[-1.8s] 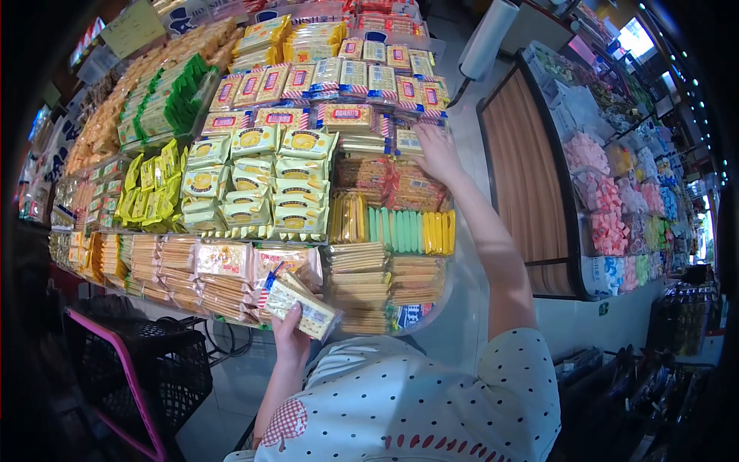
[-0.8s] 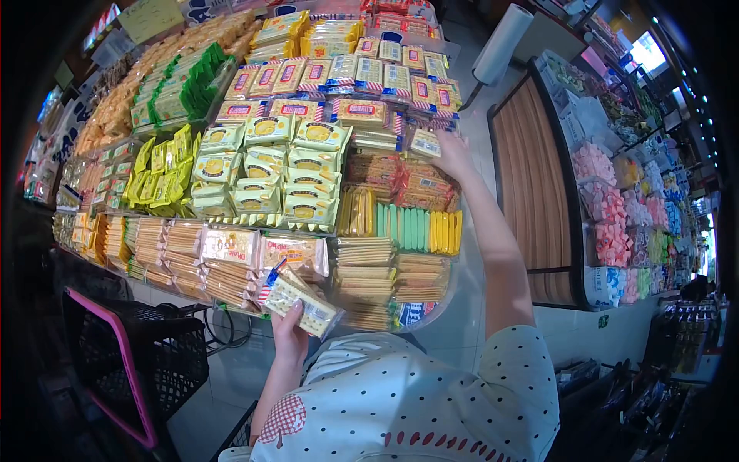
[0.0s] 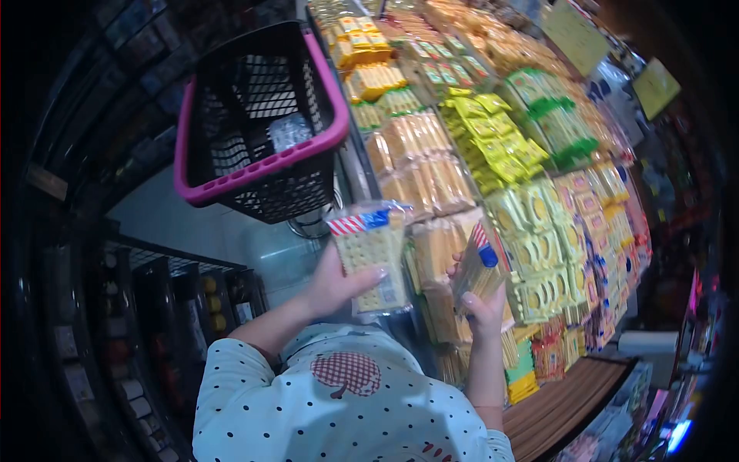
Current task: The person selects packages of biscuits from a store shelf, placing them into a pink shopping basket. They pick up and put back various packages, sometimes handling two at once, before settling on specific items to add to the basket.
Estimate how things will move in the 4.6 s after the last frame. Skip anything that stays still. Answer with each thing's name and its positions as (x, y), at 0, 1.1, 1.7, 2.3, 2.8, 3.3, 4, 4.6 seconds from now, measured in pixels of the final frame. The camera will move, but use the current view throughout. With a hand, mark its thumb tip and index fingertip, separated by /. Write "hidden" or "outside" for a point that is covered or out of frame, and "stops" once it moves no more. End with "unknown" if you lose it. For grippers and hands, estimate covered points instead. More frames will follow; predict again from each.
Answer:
bunch of pale cracker packs with blue label: (372, 261) (246, 129) (263, 186) (278, 197) hidden hidden hidden hidden
pale cracker packs with striped ends: (477, 270) (285, 147) (308, 195) (306, 191) (271, 154) hidden hidden hidden
left hand: (378, 274)/(377, 229) (261, 135)/(262, 134) (276, 186)/(279, 185) (277, 197)/(280, 202) (277, 165)/(278, 166) (274, 63)/(272, 67) (516, 258)/(539, 248) (479, 309)/(495, 290)
right hand: (466, 294)/(481, 247) (277, 152)/(283, 144) (298, 187)/(297, 184) (302, 179)/(306, 180) (253, 122)/(254, 122) (484, 290)/(496, 286) (552, 389)/(558, 388) (597, 308)/(591, 318)

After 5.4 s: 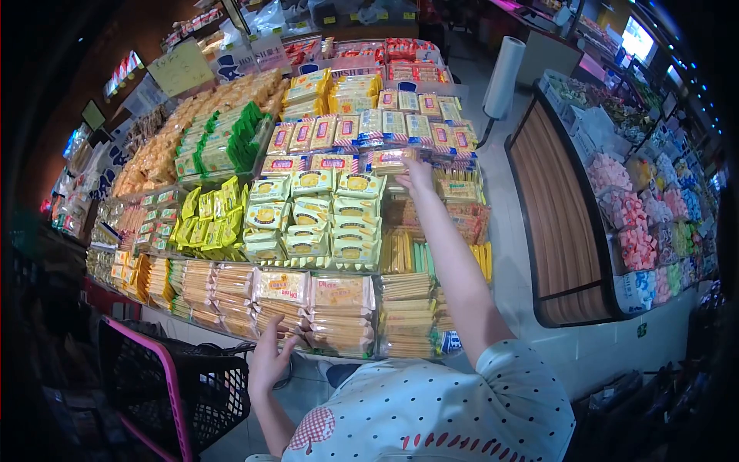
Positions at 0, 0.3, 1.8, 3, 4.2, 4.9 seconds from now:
bunch of golden cracker packs with red label: (389, 159) (420, 178) (350, 322) (326, 323) (132, 422) (149, 413)
golden cracker packs with red label: hidden hidden (403, 168) (433, 184) (153, 395) (234, 374)
left hand: (295, 339)/(280, 318) (309, 340)/(297, 318) (341, 313)/(345, 298) (312, 317)/(316, 302) (133, 424)/(129, 424) (146, 422)/(142, 421)
right hand: (401, 157)/(409, 160) (432, 184)/(435, 183) (417, 186)/(424, 163) (425, 203)/(434, 186) (161, 397)/(159, 386) (233, 377)/(231, 372)

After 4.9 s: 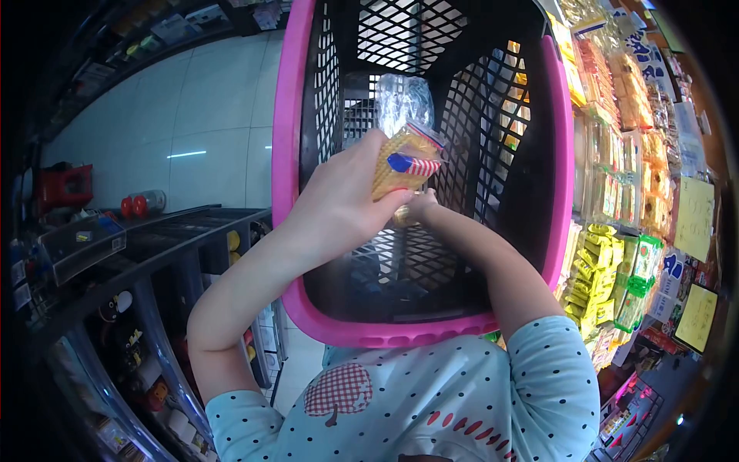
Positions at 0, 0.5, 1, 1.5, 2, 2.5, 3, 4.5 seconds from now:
bunch of golden cracker packs with red label: (404, 164) (377, 137) (405, 142) (359, 211) (365, 212) (378, 221) stops
white cracker packs with blue striped ends: (555, 416) (555, 416) (555, 416) (555, 416) (555, 416) (555, 416) (555, 416) (549, 396)
left hand: (403, 193)/(387, 155) (394, 152)/(355, 111) (375, 143)/(328, 89) (383, 168)/(348, 106) (387, 178)/(358, 111) (381, 162)/(391, 130) (588, 423)/(594, 417) (545, 396)/(553, 398)
right hand: (408, 214)/(410, 203) (419, 162)/(357, 115) (402, 148)/(392, 130) (365, 226)/(363, 209) (374, 222)/(363, 202) (466, 261)/(468, 235) (522, 446)/(529, 443) (527, 415)/(535, 416)

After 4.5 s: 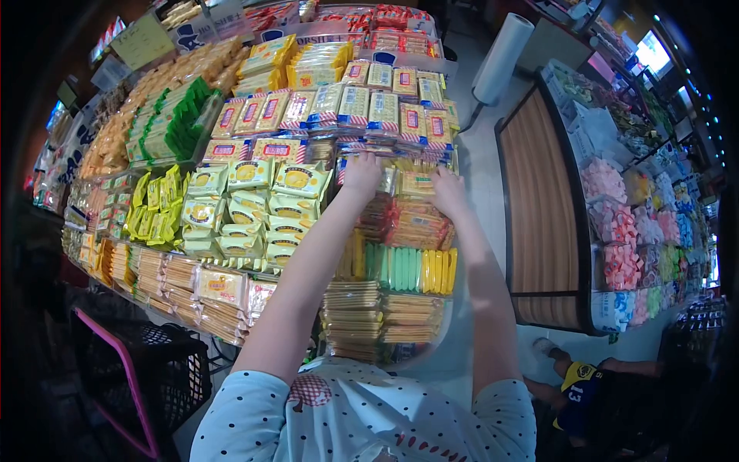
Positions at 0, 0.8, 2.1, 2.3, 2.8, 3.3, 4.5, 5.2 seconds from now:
white cracker packs with blue striped ends: (365, 174) (353, 326) (283, 339) (244, 355) (158, 427) (80, 408) (181, 365) (185, 368)
yellow-edged cracker packs with green label: hidden (361, 173) (358, 180) (358, 175) (339, 172) (80, 298) (145, 367) (175, 364)
left hand: (367, 183)/(374, 160) (333, 326)/(350, 302) (281, 342)/(285, 310) (254, 348)/(247, 319) (179, 421)/(152, 395) (97, 406)/(86, 398) (178, 353)/(180, 350) (170, 341)/(172, 337)
right hand: (428, 199)/(432, 179) (374, 187)/(373, 170) (367, 193)/(365, 165) (364, 189)/(362, 168) (358, 191)/(360, 157) (86, 307)/(82, 286) (145, 366)/(144, 363) (174, 359)/(175, 358)

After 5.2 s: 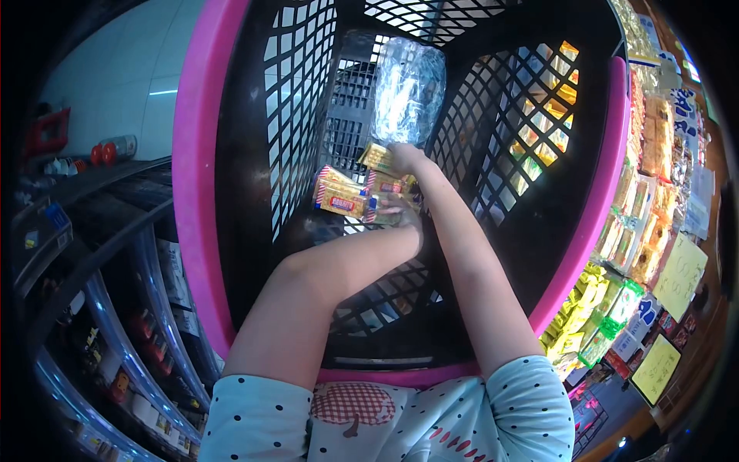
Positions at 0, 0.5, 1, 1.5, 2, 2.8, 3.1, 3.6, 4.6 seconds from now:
bunch of yellow-edged cracker packs: hidden hidden hidden (480, 414) (480, 414) (481, 409) (481, 407) (481, 407) (466, 441)
left hand: (449, 228)/(450, 218) (444, 218)/(445, 207) (439, 206)/(445, 193) (571, 350)/(578, 332) (503, 450)/(513, 449) (484, 427)/(492, 423) (487, 425)/(495, 421) (487, 423)/(496, 419) (509, 429)/(516, 433)
right hand: (395, 166)/(390, 153) (403, 151)/(397, 141) (581, 366)/(593, 353) (451, 452)/(456, 452) (452, 439)/(455, 438) (477, 413)/(484, 411) (476, 411)/(484, 409) (471, 411)/(484, 408) (464, 438)/(469, 440)

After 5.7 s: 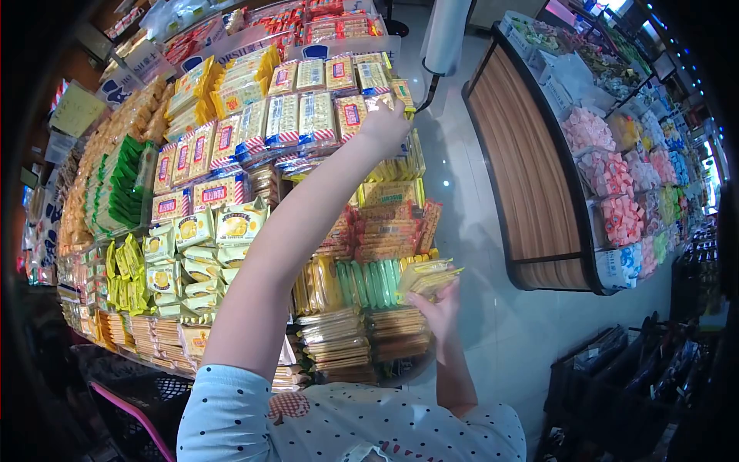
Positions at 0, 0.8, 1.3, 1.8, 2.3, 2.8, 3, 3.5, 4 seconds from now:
bunch of yellow-edged cracker packs: (428, 278) (449, 244) (453, 231) (391, 272) (132, 419) (122, 445) stops
red-label cracker pack with striped ends: (380, 106) (380, 98) (380, 92) (222, 239) outside (149, 454) (167, 430) (203, 409) (170, 439)
left hand: (395, 147)/(406, 122) (394, 128)/(393, 114) (397, 106)/(393, 100) (175, 242)/(190, 221) outside/(128, 461) (152, 457)/(148, 451) (168, 433)/(165, 429) (201, 416)/(199, 409) (156, 437)/(155, 420)
right hand: (407, 295)/(436, 264) (449, 248)/(458, 227) (462, 231)/(460, 217) (433, 245)/(406, 212) (127, 401)/(122, 395) (119, 443)/(112, 429) (121, 445)/(114, 430) (123, 437)/(115, 419) (122, 437)/(117, 425)

